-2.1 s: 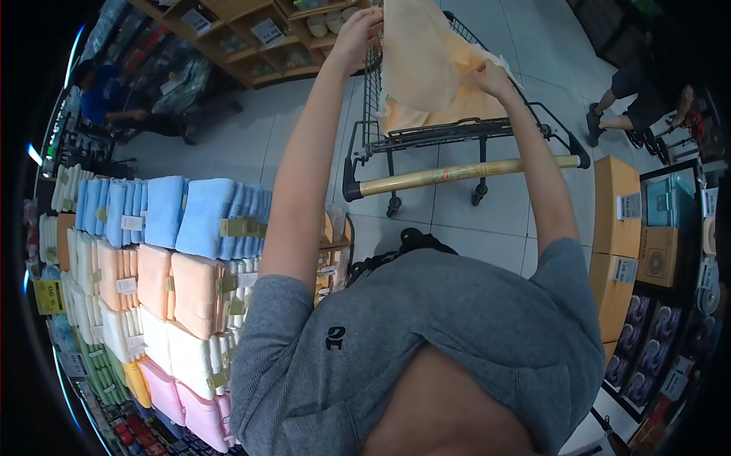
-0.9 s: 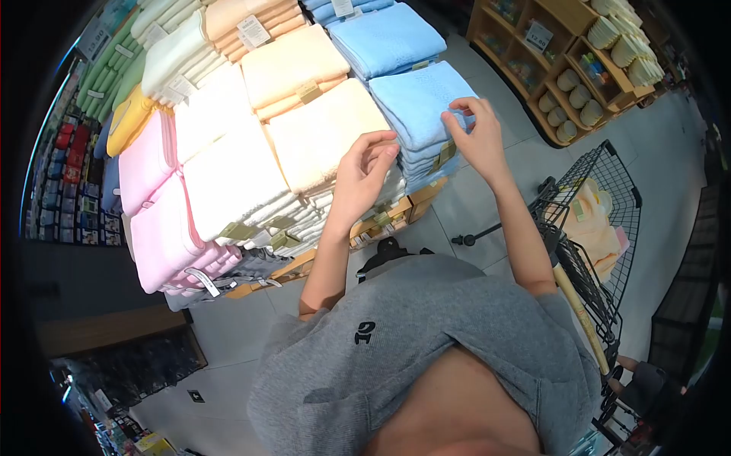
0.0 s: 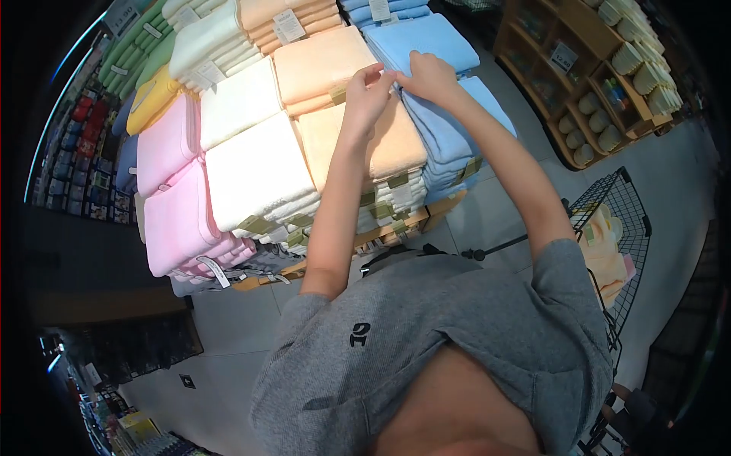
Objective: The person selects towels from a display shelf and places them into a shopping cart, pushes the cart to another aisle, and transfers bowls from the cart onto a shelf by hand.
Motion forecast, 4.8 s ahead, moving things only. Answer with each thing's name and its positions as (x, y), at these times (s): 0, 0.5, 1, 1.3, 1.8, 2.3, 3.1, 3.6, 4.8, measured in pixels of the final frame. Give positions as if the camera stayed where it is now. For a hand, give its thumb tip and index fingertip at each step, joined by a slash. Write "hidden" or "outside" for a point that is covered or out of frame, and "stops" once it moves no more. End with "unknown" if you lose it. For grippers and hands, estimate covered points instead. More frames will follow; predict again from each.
light blue towel: (459, 116) (403, 24) (590, 136) (597, 251) (636, 284) (654, 286) (628, 283) (609, 275) (622, 253)
light blue towel: hidden (453, 117) (453, 117) (453, 117) (453, 117) (453, 117) (453, 117) (453, 117) (476, 103)
left hand: (391, 71)/(381, 68) (403, 59)/(371, 40) (501, 149)/(483, 108) (586, 275)/(594, 232) (630, 192)/(623, 181) (668, 253)/(670, 222) (641, 281)/(643, 277) (637, 270)/(645, 248) (477, 139)/(457, 109)
right hand: (398, 73)/(416, 72) (445, 5)/(441, 7) (664, 221)/(664, 191) (651, 286)/(650, 266) (677, 328)/(673, 318) (678, 327)/(675, 314) (633, 287)/(639, 285) (616, 280)/(615, 281) (533, 122)/(529, 117)

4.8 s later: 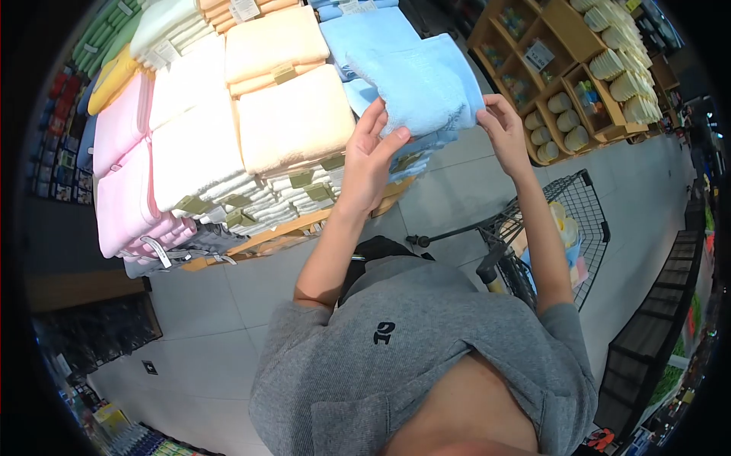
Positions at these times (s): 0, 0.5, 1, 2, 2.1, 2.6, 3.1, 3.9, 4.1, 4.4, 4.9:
shopping cart: (554, 245) (554, 245) (554, 245) (554, 245) (554, 245) (546, 277) (551, 272) (594, 248) (602, 244) (611, 241) (629, 230)
light blue towel: (420, 88) (505, 229) (557, 283) (576, 209) stops
left hand: (403, 124)/(390, 92) (474, 202)/(495, 202) (584, 259)/(579, 271) (539, 302)/(546, 287) (522, 318)/(534, 304) (494, 328)/(532, 309) (488, 303)/(525, 289) (606, 223)/(609, 215) (615, 210)/(615, 205) (628, 207)/(625, 204) (642, 196)/(636, 198)
right hand: (478, 110)/(475, 105) (556, 253)/(559, 235) (579, 299)/(574, 286) (561, 330)/(565, 327) (560, 343)/(561, 340) (545, 356)/(551, 357) (531, 347)/(541, 350) (605, 289)/(602, 292) (613, 284)/(607, 291) (627, 277)/(621, 283) (645, 260)/(641, 267)

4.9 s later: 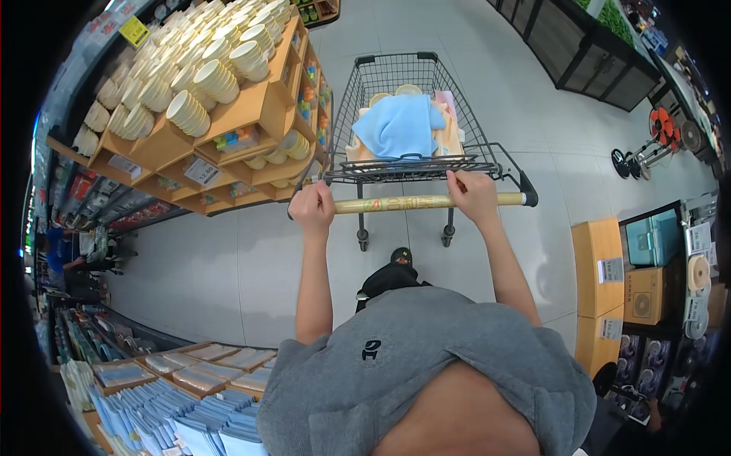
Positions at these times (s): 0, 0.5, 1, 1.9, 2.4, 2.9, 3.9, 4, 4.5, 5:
shopping cart: (405, 131) (400, 81) (417, 52) (433, 37) (432, 36) (438, 36) (432, 37) (431, 37) (420, 37) (420, 37)
left hand: (319, 181)/(323, 192) (346, 92)/(343, 107) (378, 43)/(375, 56) (472, 21)/(461, 25) (482, 17)/(473, 22) (503, 9)/(496, 11) (430, 10)/(429, 12) (413, 19)/(412, 21) (390, 26)/(388, 24) (369, 14)/(370, 15)
right hand: (450, 174)/(459, 187) (444, 88)/(451, 99) (457, 41)/(464, 49) (489, 19)/(487, 20) (493, 12)/(492, 14) (504, 3)/(503, 6) (499, 7)/(502, 5) (495, 3)/(502, 0) outside (400, 22)/(404, 27)

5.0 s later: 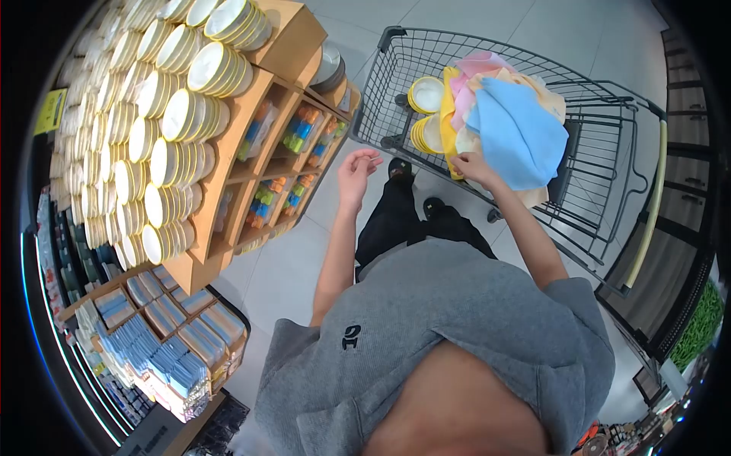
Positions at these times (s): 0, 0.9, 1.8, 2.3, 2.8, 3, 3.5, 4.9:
stack of yellow-rimmed bowls: (428, 135) (434, 148) (426, 153) (427, 148) (433, 155) (437, 155) (439, 155) (352, 253)
left hand: (366, 154)/(372, 149) (431, 127)/(413, 122) (415, 132)/(414, 121) (415, 123)/(416, 117) (411, 111)/(415, 124) (417, 108)/(424, 122) (416, 109)/(432, 119) (272, 266)/(292, 254)
right hand: (449, 159)/(453, 167) (439, 136)/(440, 139) (429, 141)/(433, 142) (442, 131)/(437, 131) (456, 128)/(441, 130) (456, 126)/(438, 128) (453, 118)/(443, 114) (284, 246)/(293, 237)

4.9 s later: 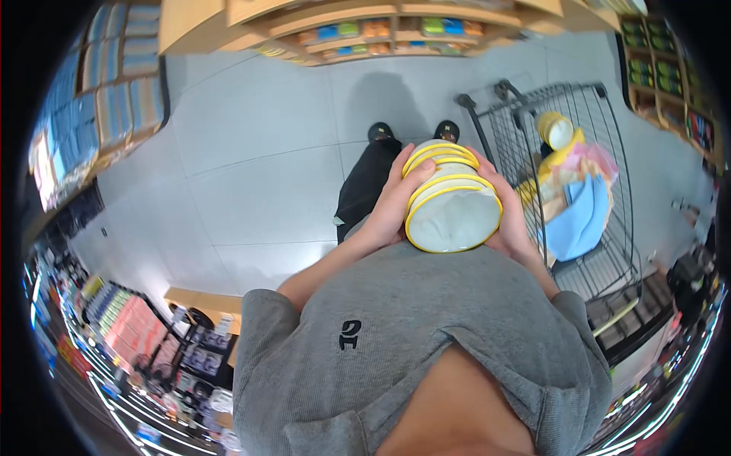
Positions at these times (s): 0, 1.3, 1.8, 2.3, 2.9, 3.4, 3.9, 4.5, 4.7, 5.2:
stack of yellow-rimmed bowls: (449, 199) (134, 50) (125, 36) (147, 3) outside outside stops
left hand: (427, 159)/(413, 149) (105, 48)/(135, 42) (114, 21)/(131, 17) unknown
right hand: (484, 167)/(464, 149) (123, 19)/(139, 20) (127, 2)/(126, 12) unknown

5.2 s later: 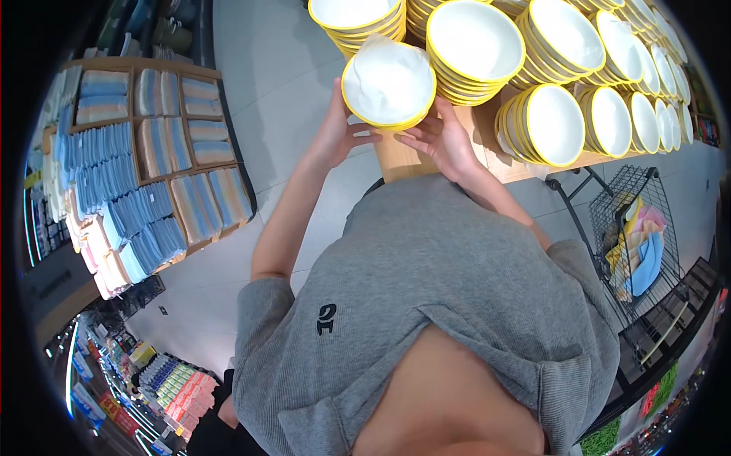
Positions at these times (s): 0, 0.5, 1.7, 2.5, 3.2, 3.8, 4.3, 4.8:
left hand: (335, 76)/(365, 84) (333, 100)/(359, 76) (330, 134)/(338, 119) (519, 299)/(521, 296) (609, 341)/(611, 340) (616, 367)/(617, 366) (669, 304)/(668, 304) (652, 207)/(647, 207)
right hand: (436, 97)/(421, 95) (426, 132)/(439, 96) (411, 165)/(411, 169) (323, 264)/(333, 269) (475, 275)/(464, 270) (602, 284)/(589, 285) (653, 231)/(645, 242) (651, 249)/(646, 248)

